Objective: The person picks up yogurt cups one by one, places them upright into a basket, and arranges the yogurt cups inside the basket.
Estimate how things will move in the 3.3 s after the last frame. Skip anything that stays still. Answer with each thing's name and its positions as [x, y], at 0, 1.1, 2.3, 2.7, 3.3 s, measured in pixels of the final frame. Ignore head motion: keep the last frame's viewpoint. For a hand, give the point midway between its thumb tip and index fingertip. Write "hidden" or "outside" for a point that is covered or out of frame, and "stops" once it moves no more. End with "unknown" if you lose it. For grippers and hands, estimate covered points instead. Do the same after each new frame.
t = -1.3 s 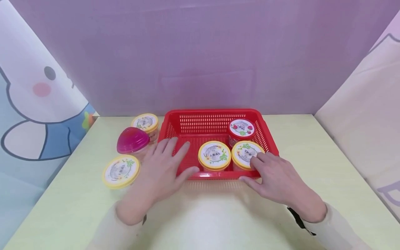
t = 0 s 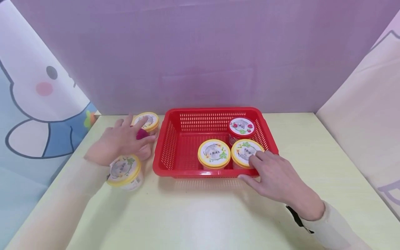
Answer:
yogurt cup with magenta domed lid: [139, 144] [136, 141] [132, 132] [133, 125] [143, 118]
left hand: [150, 130] [146, 138] [142, 125] [142, 118] [149, 110]

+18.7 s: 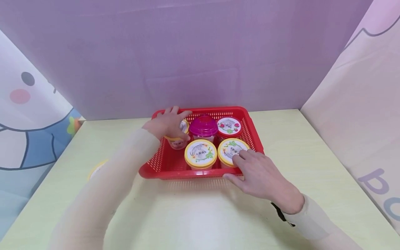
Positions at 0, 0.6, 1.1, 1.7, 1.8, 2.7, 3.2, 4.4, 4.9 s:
yogurt cup with yellow-rimmed lid: [97, 171] [97, 171] [97, 171] [97, 171] [97, 171] [97, 171] [97, 171] [115, 173] [114, 165]
left hand: [187, 125] [189, 115] [181, 114] [165, 126] [164, 127] [140, 151] [129, 156] [127, 163] [126, 157]

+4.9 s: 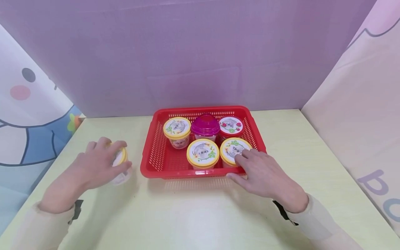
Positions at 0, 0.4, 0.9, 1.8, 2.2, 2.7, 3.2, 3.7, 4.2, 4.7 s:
yogurt cup with yellow-rimmed lid: [116, 165] [115, 159] [120, 152] [141, 137] [152, 136] [163, 139] [169, 147] [171, 150] [172, 153] [174, 154]
left hand: [128, 156] [127, 150] [132, 144] [152, 130] [164, 129] [176, 133] [180, 143] [182, 150] [184, 154] [186, 157]

